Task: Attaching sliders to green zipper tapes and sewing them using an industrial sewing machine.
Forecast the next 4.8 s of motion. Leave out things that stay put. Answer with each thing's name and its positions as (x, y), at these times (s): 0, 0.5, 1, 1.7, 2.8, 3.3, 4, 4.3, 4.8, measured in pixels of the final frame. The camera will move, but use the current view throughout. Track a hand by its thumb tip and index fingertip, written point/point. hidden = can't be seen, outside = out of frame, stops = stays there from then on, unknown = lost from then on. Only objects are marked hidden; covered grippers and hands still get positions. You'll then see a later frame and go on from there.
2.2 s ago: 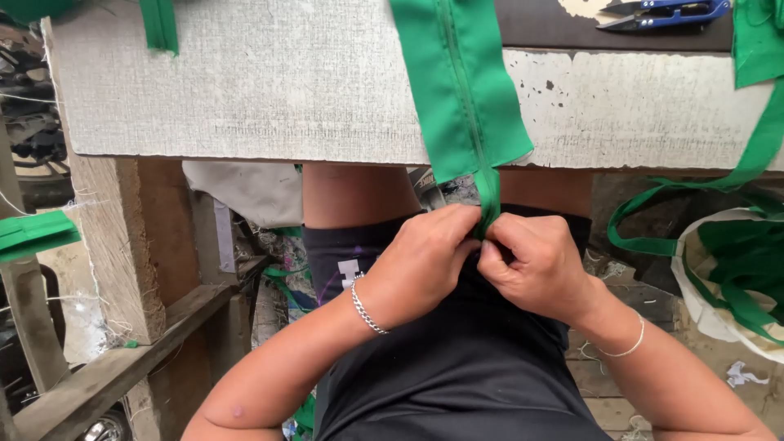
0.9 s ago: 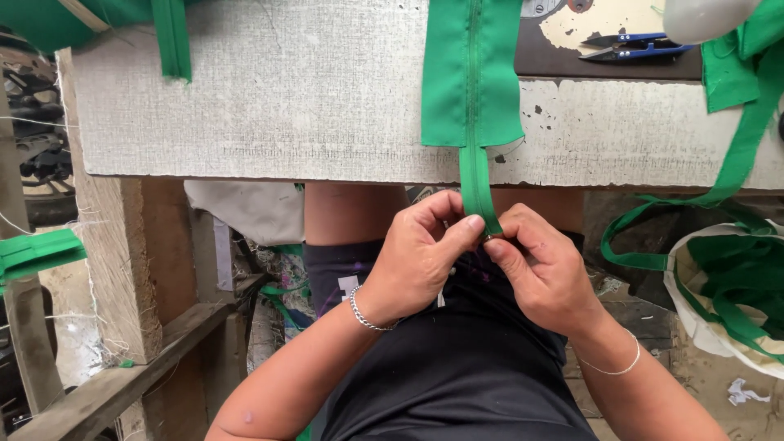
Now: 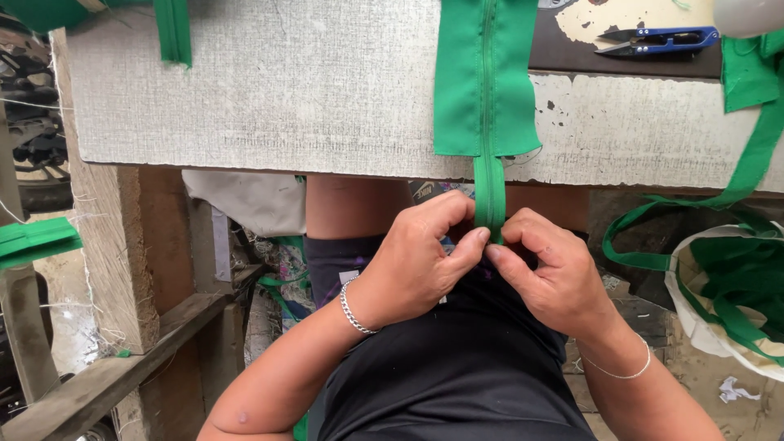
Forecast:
green zipper tape with fabric panels: (486, 86) (483, 90) (486, 77) (487, 65) (487, 57) (492, 56) (488, 53) (486, 42) (480, 34)
metal zipper slider: (492, 240) (490, 244) hidden hidden hidden hidden hidden hidden (484, 220)
left hand: (482, 227)/(476, 232) (478, 235)/(475, 239) (490, 232)/(487, 221) (499, 230)/(507, 224) (490, 225)/(499, 225) (495, 218)/(470, 217) (500, 221)/(507, 222) (495, 214)/(499, 209) (479, 216)/(479, 214)
right hand: (491, 244)/(500, 255) (499, 243)/(496, 261) (507, 233)/(500, 256) (513, 229)/(508, 255) (514, 223)/(507, 248) (515, 219)/(512, 251) (515, 218)/(505, 238) (509, 209)/(496, 235) (493, 212)/(490, 243)

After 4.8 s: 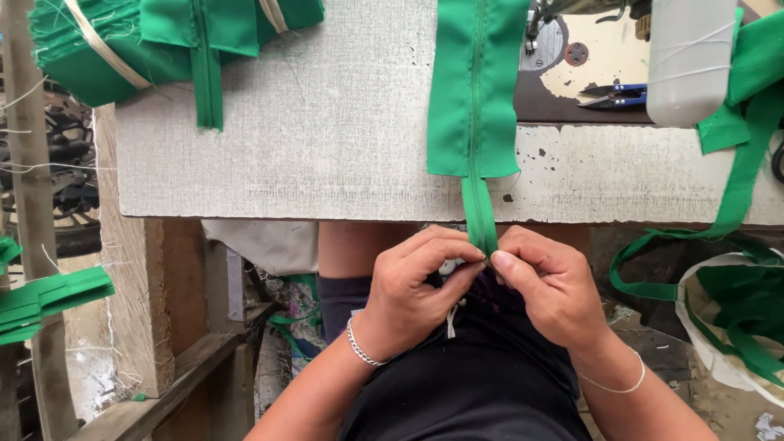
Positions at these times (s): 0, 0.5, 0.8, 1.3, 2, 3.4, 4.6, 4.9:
green zipper tape with fabric panels: (474, 100) (470, 99) (466, 98) stops
metal zipper slider: (488, 261) (482, 266) (470, 262) (464, 273) (450, 273) (444, 274) (436, 270) (435, 264)
left hand: (482, 258)/(482, 256) (477, 252)/(478, 257) (463, 255)/(462, 257) (456, 265)/(455, 268) (446, 260)/(443, 261) (433, 264)/(433, 263) (428, 256)/(423, 264) (429, 254)/(424, 260)
right hand: (496, 252)/(495, 282) (488, 254)/(477, 275) (477, 251)/(471, 275) (469, 254)/(473, 270) (462, 254)/(462, 277) (450, 256)/(454, 270) (445, 256)/(445, 273) (440, 252)/(443, 271)

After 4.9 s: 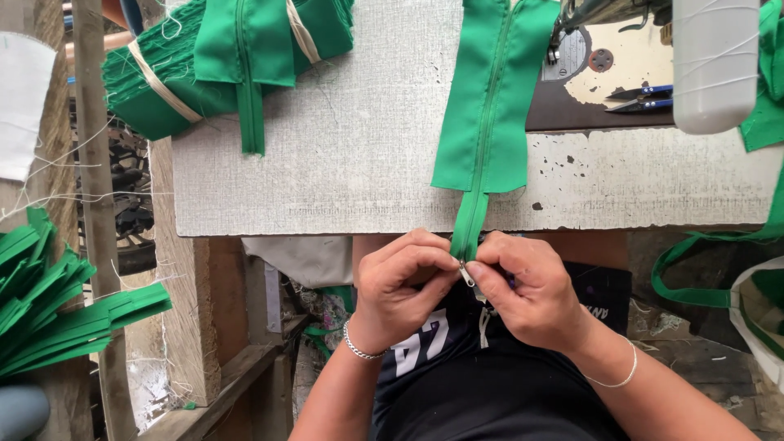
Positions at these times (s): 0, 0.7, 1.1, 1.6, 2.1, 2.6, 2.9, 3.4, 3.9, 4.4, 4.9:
green zipper tape with fabric panels: (486, 114) (480, 109) (486, 108) (479, 107) (475, 108) (474, 109) (477, 110) (472, 102) (481, 108) (475, 105) (470, 103)
metal zipper slider: (467, 274) (462, 255) (466, 256) (466, 249) (463, 247) (449, 252) (448, 249) (446, 244) (454, 243) (447, 246) (442, 244)
left hand: (461, 264)/(456, 270) (461, 258)/(454, 252) (463, 257)/(460, 260) (463, 252)/(460, 254) (460, 258)/(440, 248) (440, 253)/(446, 253) (443, 250)/(459, 272) (455, 267)/(455, 265) (446, 245)/(459, 271) (435, 247)/(454, 272) (434, 246)/(451, 272)
right hand: (471, 262)/(475, 280) (479, 249)/(473, 268) (473, 251)/(476, 273) (473, 253)/(472, 244) (476, 239)/(458, 236) (460, 250)/(444, 245) (461, 250)/(451, 256) (457, 242)/(458, 254) (461, 237)/(473, 255) (453, 245)/(460, 257) (457, 236)/(457, 241)

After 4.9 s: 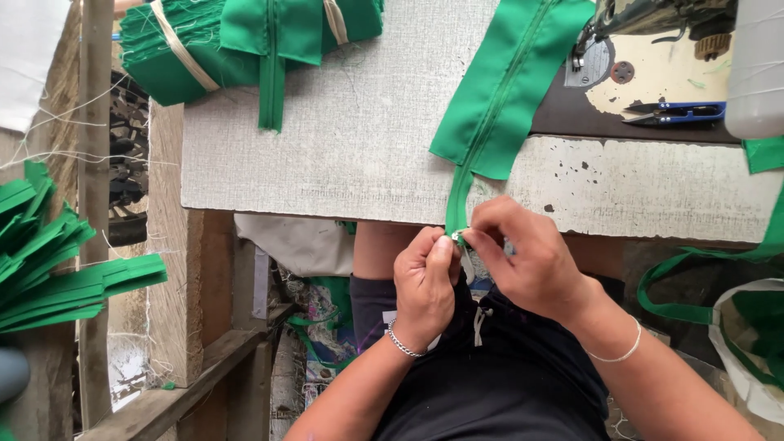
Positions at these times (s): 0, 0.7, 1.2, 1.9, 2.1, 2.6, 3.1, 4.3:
green zipper tape with fabric panels: (497, 98) (508, 99) (511, 104) (508, 108) (507, 103) (545, 38) (549, 33) (572, 4)
metal zipper slider: (457, 235) (479, 236) hidden hidden hidden hidden hidden hidden
left hand: (445, 237)/(460, 264) (464, 244)/(477, 256) (474, 245)/(483, 260) (477, 262)/(475, 243) (484, 250)/(482, 242) (622, 74)/(616, 74) (624, 79)/(612, 69) (651, 77)/(621, 47)
right hand: (472, 228)/(473, 233) (486, 246)/(479, 252) (489, 247)/(477, 233) (485, 252)/(476, 254) (493, 245)/(484, 243) (635, 58)/(662, 60) (643, 44)/(674, 56) (668, 60)/(672, 90)

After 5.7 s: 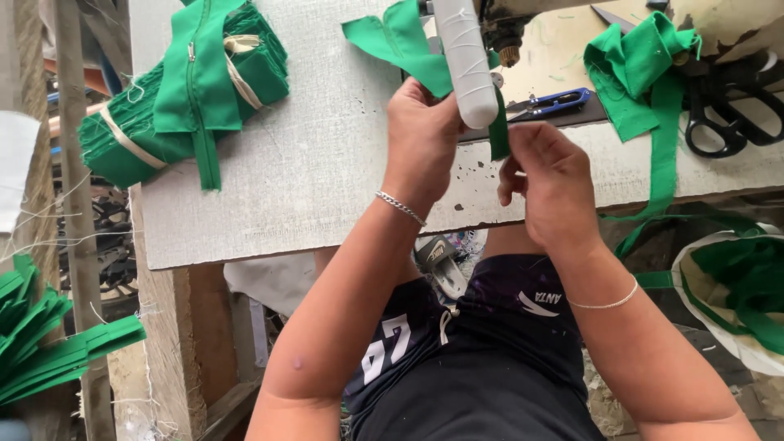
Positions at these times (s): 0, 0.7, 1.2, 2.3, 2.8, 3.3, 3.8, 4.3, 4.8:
green zipper tape with fabric panels: (410, 51) (421, 60) (358, 126) (314, 139) (307, 145) (292, 193) (325, 161) (317, 168) (299, 178)
metal zipper slider: hidden hidden (377, 155) (323, 178) hidden hidden hidden hidden hidden
blue thread snips: (548, 105) (548, 105) (548, 105) hidden (435, 187) (515, 137) (612, 77) (594, 77) (524, 105)
left hand: (478, 87)/(456, 89) (460, 70)/(448, 68) (358, 161)/(310, 127) (381, 210)/(376, 185) (396, 222)/(394, 191) (392, 217)/(364, 163) (403, 209)/(402, 144) (401, 206)/(402, 148) (381, 219)/(385, 163)
right hand: (514, 129)/(508, 142) (508, 165)/(503, 180) (455, 213)/(461, 201) (551, 117)/(559, 119) (451, 202)/(443, 179) (564, 141)/(572, 106) unknown

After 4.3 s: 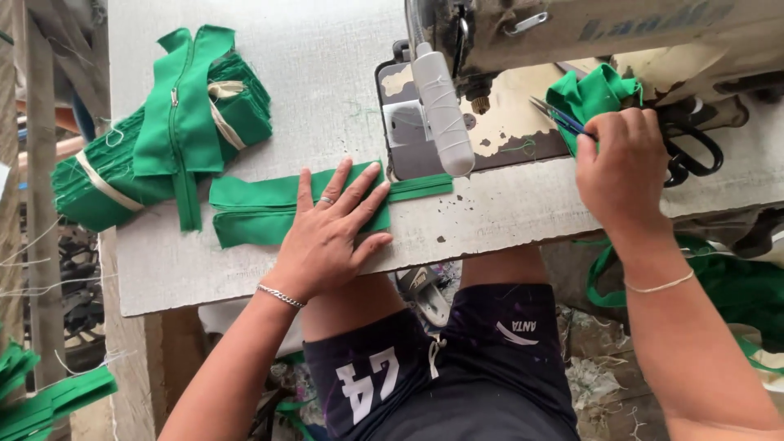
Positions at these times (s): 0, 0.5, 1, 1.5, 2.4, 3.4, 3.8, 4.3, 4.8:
green zipper tape with fabric panels: (312, 206) (295, 216) (281, 222) (286, 242) (286, 242) (299, 211) (310, 225) (305, 230) (303, 226)
blue thread snips: (561, 118) (501, 143) stops
green fabric strip: (590, 98) (595, 114) (583, 219) (584, 265) outside (449, 230) (441, 238) (430, 240) (438, 255)
left hand: (391, 238)/(390, 183) (371, 251)/(374, 197) (371, 255)/(370, 199) (541, 325)/(545, 313) outside/(414, 426) (407, 206)/(406, 192) (426, 227)/(423, 185) (426, 217)/(426, 208) (425, 217)/(424, 208)
right hand: (580, 139)/(591, 138) (596, 165)/(604, 165) (532, 371)/(576, 370) (560, 286)/(554, 192) (606, 178)/(592, 152) (460, 215)/(454, 212) (445, 223)/(433, 208) (430, 240)/(420, 221) (433, 219)/(433, 233)

